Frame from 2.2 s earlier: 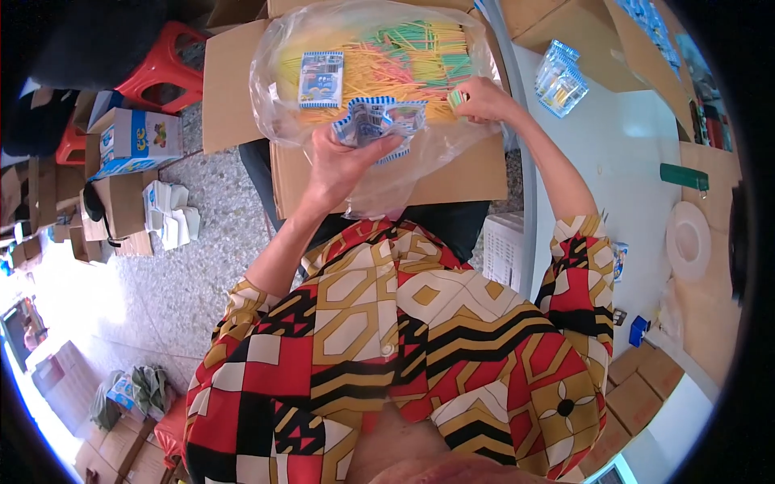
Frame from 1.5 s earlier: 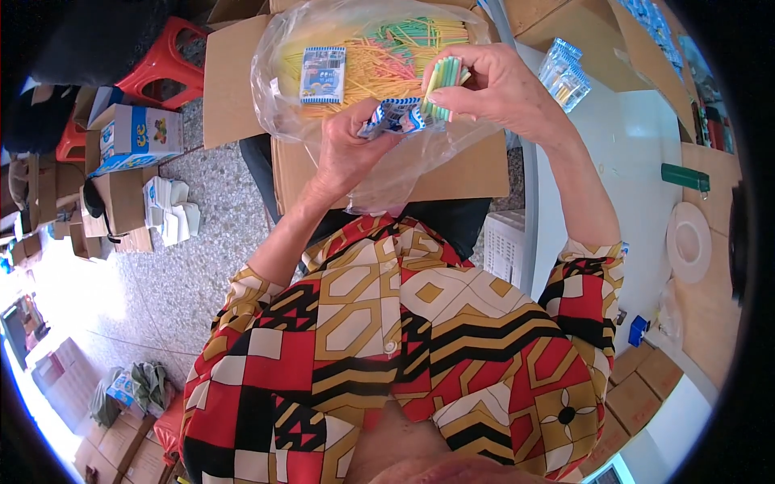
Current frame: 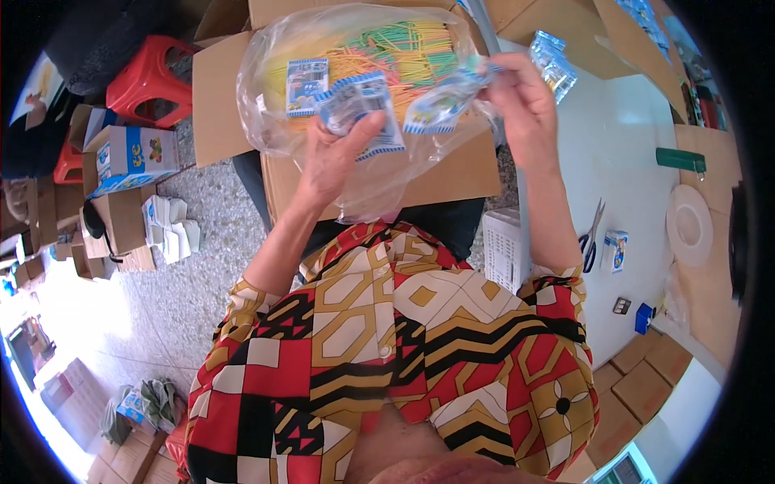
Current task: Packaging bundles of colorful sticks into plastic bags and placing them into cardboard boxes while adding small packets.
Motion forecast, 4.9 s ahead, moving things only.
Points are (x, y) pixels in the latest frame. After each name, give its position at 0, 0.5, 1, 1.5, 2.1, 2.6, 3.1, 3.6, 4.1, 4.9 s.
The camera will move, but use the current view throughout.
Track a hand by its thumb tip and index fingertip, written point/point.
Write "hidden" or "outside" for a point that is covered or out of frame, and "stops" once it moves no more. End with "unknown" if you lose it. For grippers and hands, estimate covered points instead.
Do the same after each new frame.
stack of blue-and-white plastic bags: (360, 111) (365, 119) (377, 111) (377, 118) (366, 124) (363, 122) (358, 135) (354, 138) (345, 139) (345, 134)
blue-and-white plastic bag: (443, 103) (551, 92) (552, 97) stops
blue-and-white plastic bag: hidden hidden hidden hidden (388, 127) (388, 121) (383, 131) (376, 140) (371, 140) (371, 132)
bundle of green and yellow sticks: (438, 110) (547, 94) (550, 102) stops
left hand: (384, 121)/(381, 105) (377, 116)/(385, 110) (392, 117)/(393, 107) (397, 131)/(393, 115) (395, 133)/(399, 111) (390, 134)/(385, 111) (385, 148)/(380, 125) (382, 150)/(376, 136) (373, 152)/(368, 137) (371, 146)/(365, 129)
right hand: (480, 85)/(470, 71) (572, 91)/(570, 84) (566, 78)/(572, 70) (408, 113)/(417, 94) (410, 105)/(409, 96) (405, 121)/(413, 108) (405, 133)/(398, 107) (405, 146)/(404, 133) (443, 73)/(439, 65) (448, 61)/(434, 48)

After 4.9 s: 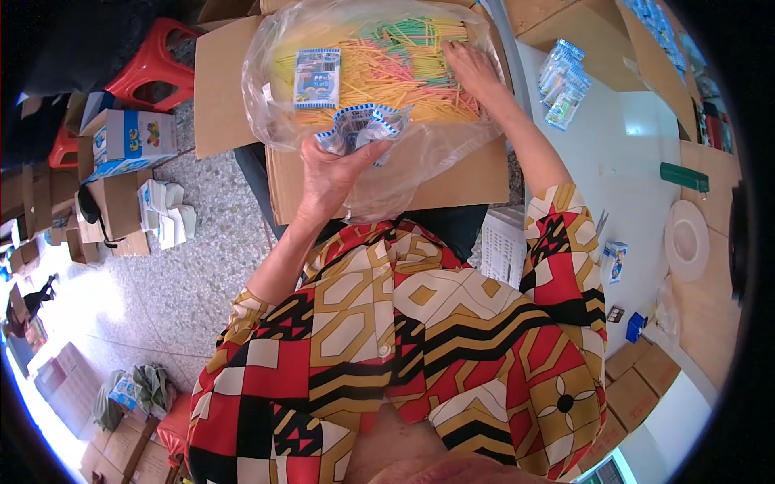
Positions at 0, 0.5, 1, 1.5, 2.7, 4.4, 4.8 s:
stack of blue-and-white plastic bags: (356, 128) (357, 130) (366, 129) (371, 127) (367, 118) (386, 122) (377, 119)
blue-and-white plastic bag: (383, 128) (387, 129) (402, 132) (402, 131) (426, 122) (568, 108) (568, 108)
bundle of green and yellow sticks: hidden (464, 58) (471, 75) (436, 106) (427, 124) (565, 112) (565, 112)
left hand: (383, 142)/(377, 124) (384, 143)/(379, 126) (394, 146)/(389, 126) (400, 145)/(396, 124) (413, 139)/(405, 107) (399, 139)/(392, 109) (408, 142)/(402, 114)
right hand: (459, 58)/(447, 44) (462, 60)/(456, 52) (467, 83)/(457, 81) (432, 118)/(423, 113) (458, 117)/(450, 97) (433, 118)/(432, 102) (440, 124)/(437, 97)

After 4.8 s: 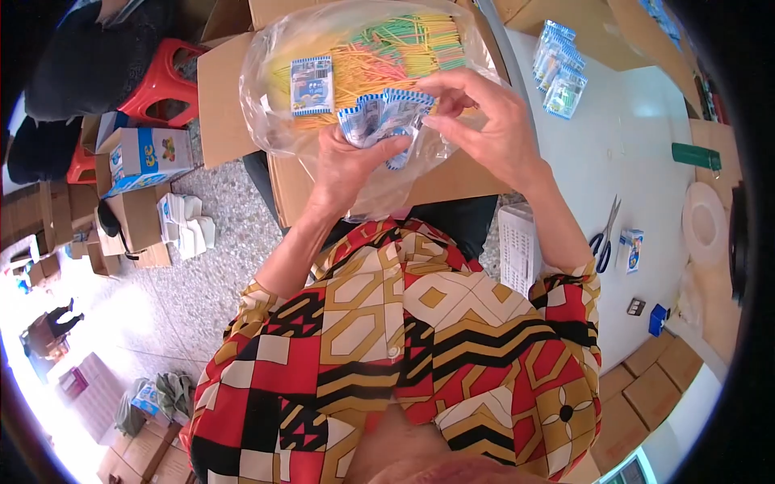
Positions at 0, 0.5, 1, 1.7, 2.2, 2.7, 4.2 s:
stack of blue-and-white plastic bags: (373, 122) (369, 124) (352, 123) (353, 122) (370, 126) (376, 136) (356, 120)
blue-and-white plastic bag: (406, 120) (399, 118) (375, 113) (378, 114) (398, 125) (398, 139) (391, 134)
bundle of green and pink sticks: hidden hidden hidden hidden (450, 70) (413, 104) (388, 100)
left hand: (404, 143)/(397, 116) (398, 141)/(392, 128) (387, 140)/(374, 116) (390, 135)/(381, 117) (405, 145)/(393, 120) (409, 155)/(397, 143) (406, 141)/(399, 107)
right hand: (432, 123)/(425, 96) (411, 155)/(414, 141) (464, 58)/(450, 44) (456, 59)/(449, 52) (458, 47)/(452, 43) (419, 96)/(415, 88) (447, 96)/(433, 47)

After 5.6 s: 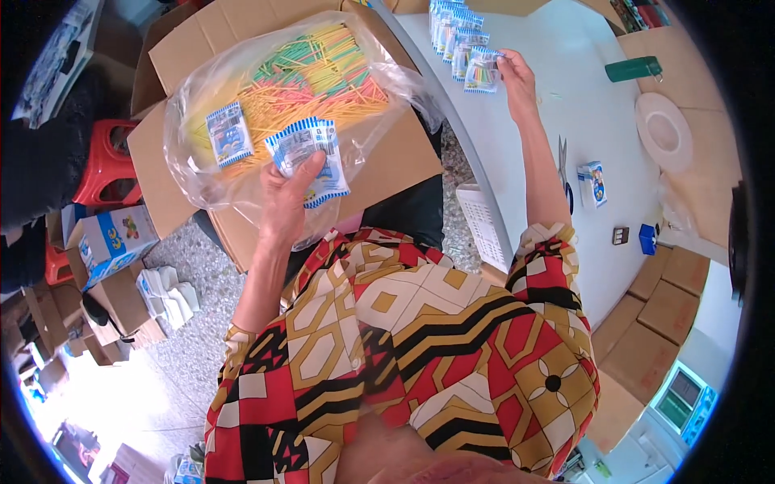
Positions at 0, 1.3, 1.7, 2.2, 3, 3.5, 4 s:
stack of blue-and-white plastic bags: (308, 159) (296, 156) (289, 157) (281, 164) (279, 166) (281, 164) (291, 158)
blue-and-white plastic bag: (483, 70) (454, 60) stops
blue-and-white plastic bag: hidden (305, 157) (300, 154) (294, 160) (289, 161) (296, 163) (307, 154)
bundle of green and pink sticks: (482, 75) (451, 67) stops
bundle of mostly yellow sticks: hidden hidden hidden hidden hidden (369, 92) (317, 103)
left hand: (319, 157)/(322, 146) (321, 167)/(315, 154) (315, 164)/(308, 153) (306, 172)/(297, 156) (305, 173)/(296, 158) (307, 174)/(299, 157) (313, 168)/(307, 158)
right hand: (497, 59)/(492, 52) (331, 154)/(327, 136) (329, 165)/(323, 150) (362, 56)/(348, 49) (359, 57)/(354, 56) (368, 107)/(369, 105) (329, 95)/(323, 94)

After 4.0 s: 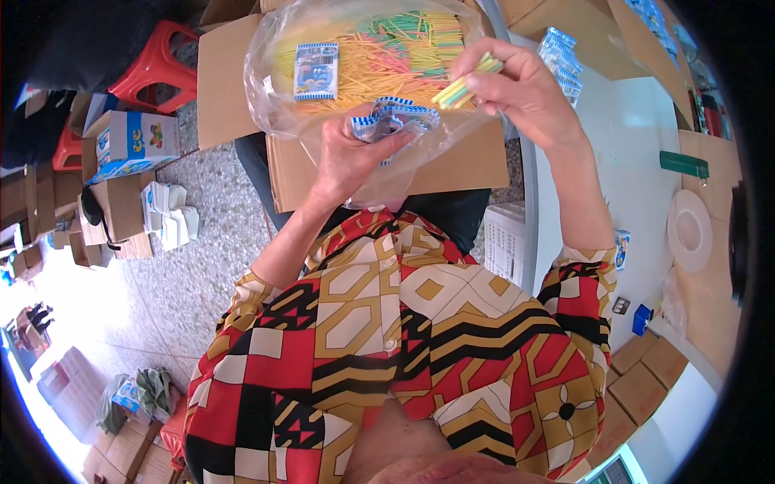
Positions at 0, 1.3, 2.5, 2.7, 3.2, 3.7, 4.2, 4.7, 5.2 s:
stack of blue-and-white plastic bags: (386, 120) (381, 109) (399, 115) (386, 110) (396, 108) (393, 126) (386, 134) (370, 110) (369, 111)
blue-and-white plastic bag: (414, 122) (414, 121) (561, 115) (555, 108) (571, 106) stops
blue-and-white plastic bag: hidden hidden hidden hidden hidden (412, 130) (405, 140) (398, 115) (397, 115)
bundle of mostly yellow sticks: (467, 82) (421, 100) (557, 118) (553, 112) (566, 115) stops
left hand: (405, 138)/(401, 126) (422, 135)/(420, 112) (417, 122)/(418, 109) (410, 120)/(406, 102) (421, 126)/(412, 113) (415, 143)/(408, 126) (404, 152)/(398, 134) (395, 128)/(389, 113) (396, 129)/(388, 115)
right hand: (468, 80)/(460, 76) (427, 99)/(406, 61) (574, 115)/(573, 107) (569, 107)/(571, 100) (493, 111)/(497, 88) (433, 131)/(439, 123) (424, 162)/(421, 152) (468, 77)/(459, 66) (459, 73)/(452, 66)

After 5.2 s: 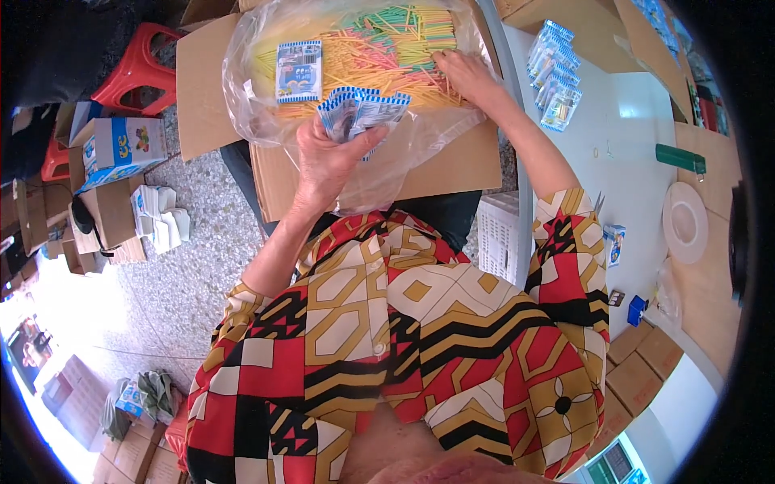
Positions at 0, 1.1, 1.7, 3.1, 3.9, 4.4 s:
stack of blue-and-white plastic bags: (352, 113) (348, 115) (356, 113) (370, 117) stops
blue-and-white plastic bag: (381, 116) (378, 119) (385, 119) (397, 123) (402, 127) (408, 127)
bundle of mostly pink sticks: hidden (458, 62) (458, 65) (466, 85) (456, 96) (454, 102)
left hand: (381, 130)/(372, 116) (377, 133)/(370, 118) (381, 133)/(375, 116) (392, 137)/(386, 117) stops
right hand: (447, 66)/(440, 59) (458, 65)/(450, 62) (452, 72)/(448, 71) (461, 89)/(451, 83) (448, 105)/(441, 96) (446, 113)/(442, 109)

